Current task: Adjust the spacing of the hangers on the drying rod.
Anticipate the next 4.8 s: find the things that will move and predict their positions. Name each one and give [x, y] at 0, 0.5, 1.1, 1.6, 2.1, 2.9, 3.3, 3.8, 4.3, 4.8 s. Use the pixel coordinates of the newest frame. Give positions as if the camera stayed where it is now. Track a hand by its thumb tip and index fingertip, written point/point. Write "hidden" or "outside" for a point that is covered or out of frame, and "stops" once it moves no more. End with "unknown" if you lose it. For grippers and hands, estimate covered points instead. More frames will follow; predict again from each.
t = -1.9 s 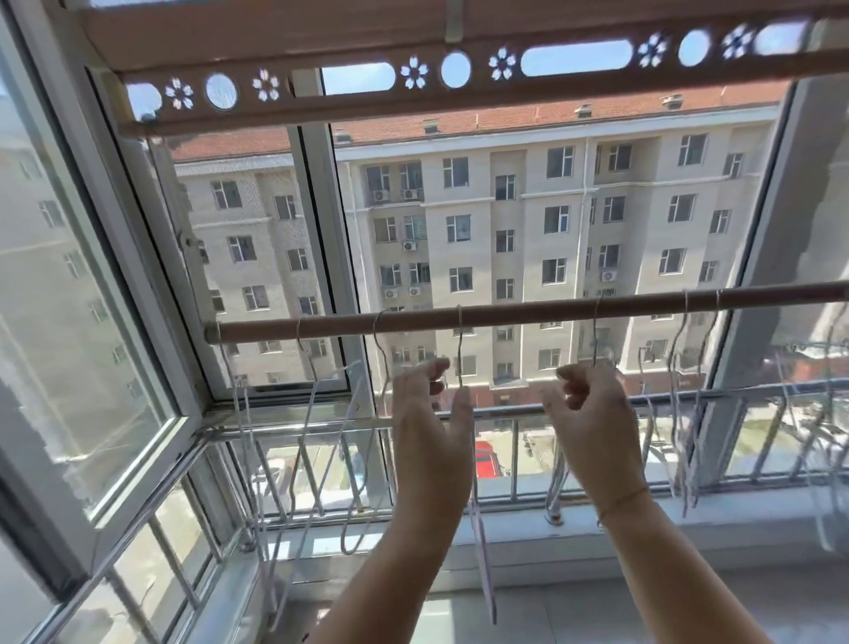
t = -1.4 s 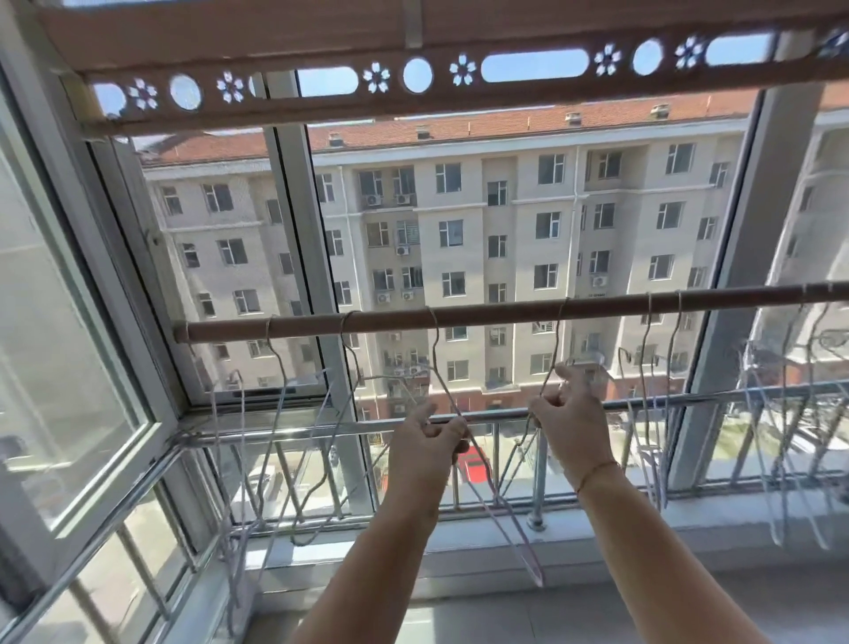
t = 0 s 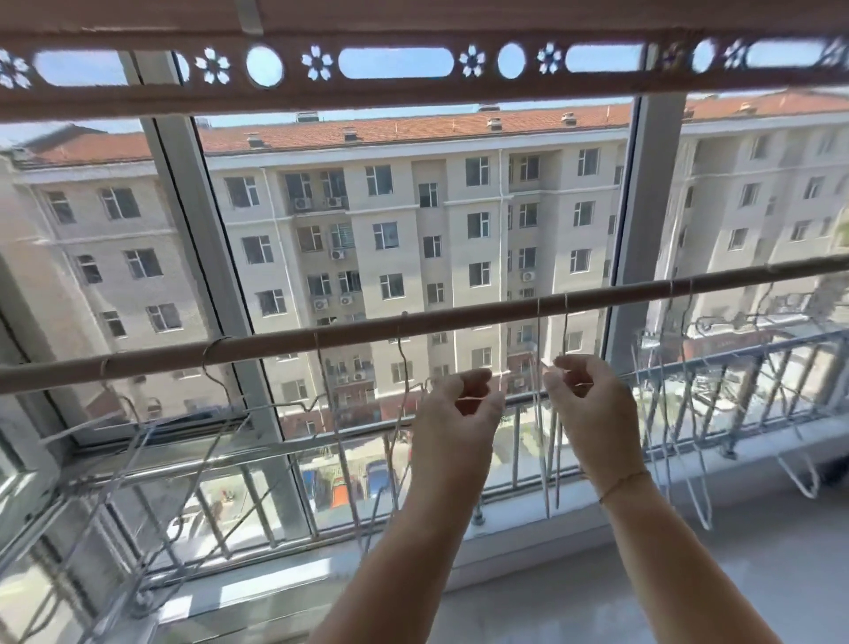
pale wire hanger: [539, 412] [547, 414] [504, 418] [496, 414] [498, 423] [498, 423] [498, 423] [498, 423] [498, 423] hidden
white wire hanger: [657, 398] [657, 398] [657, 398] [657, 398] [657, 398] [645, 395] [622, 392] [641, 393] [649, 418] [649, 418]
white wire hanger: [687, 405] [687, 405] [687, 405] [687, 405] [677, 406] [696, 394] [711, 391] [707, 399] stops
white wire hanger: [776, 392] [776, 392] [776, 392] [776, 392] [776, 392] [776, 392] [776, 392] [762, 376] outside [837, 385]
white wire hanger: hidden hidden hidden [842, 370] [842, 370] [842, 370] [842, 370] [842, 370] outside [841, 381]
left hand: [502, 387]/[495, 364] [552, 400]/[558, 399] [505, 400]/[520, 397] [518, 370]/[482, 359] [656, 369]/[655, 369] [650, 380]/[664, 382] [637, 381]/[643, 385] [665, 351]/[635, 349] outside outside/[839, 352]
right hand: [549, 368]/[555, 355] [565, 387]/[559, 395] [565, 388]/[562, 386] [585, 383]/[580, 381] [680, 369]/[688, 365] [702, 371]/[697, 367] [714, 369]/[709, 363] [742, 353]/[735, 346] outside outside

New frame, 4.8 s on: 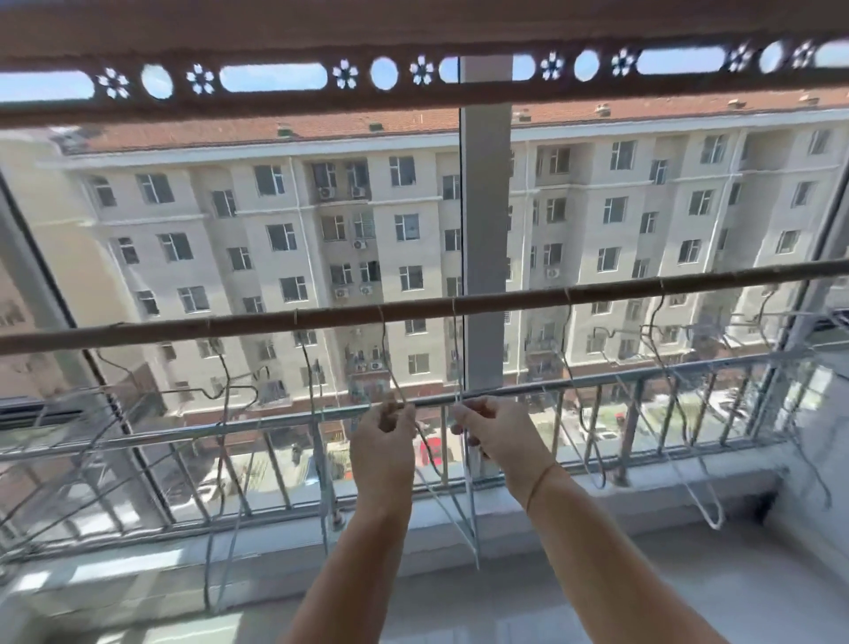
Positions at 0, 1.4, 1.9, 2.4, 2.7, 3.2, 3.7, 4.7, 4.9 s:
white wire hanger: [414, 438] [397, 422] [397, 422] [397, 422] hidden hidden hidden hidden hidden
white wire hanger: [466, 432] [474, 411] [474, 411] [474, 411] [474, 411] [474, 411] [474, 411] hidden hidden
lavender wire hanger: hidden [705, 393] [705, 393] [712, 393] [703, 392] [702, 391] [717, 384] [778, 374] [778, 374]
dark wire hanger: hidden [748, 364] [748, 364] [745, 366] [745, 362] [767, 354] stops
pale pink wire hanger: hidden hidden [821, 369] [821, 369] [821, 369] [821, 369] [819, 355] [815, 379] [806, 379]
left hand: [412, 403]/[413, 402] [467, 352]/[443, 332] [680, 339]/[660, 325] [751, 354]/[748, 357] [741, 355]/[756, 358] [726, 353]/[726, 351] [752, 315]/[724, 304] outside/[839, 330] outside
right hand: [454, 406]/[453, 409] [540, 364]/[541, 355] [722, 341]/[719, 330] [763, 354]/[772, 355] [750, 352]/[753, 357] [772, 345]/[772, 345] [814, 324]/[819, 318] outside outside

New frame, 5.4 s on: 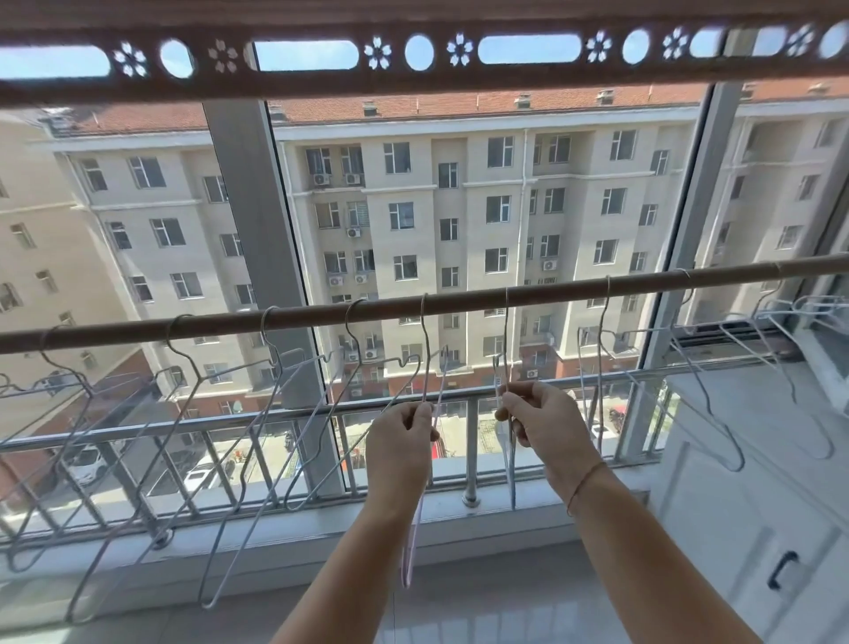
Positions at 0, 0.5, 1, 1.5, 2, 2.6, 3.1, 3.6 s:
left hand: [424, 398]/[443, 414] [433, 396]/[413, 383] [591, 370]/[583, 355] [741, 379]/[696, 354] outside/[847, 337] outside outside outside
right hand: [506, 394]/[497, 391] [523, 392]/[515, 388] [667, 362]/[660, 352] [832, 363]/[823, 348] outside outside outside outside

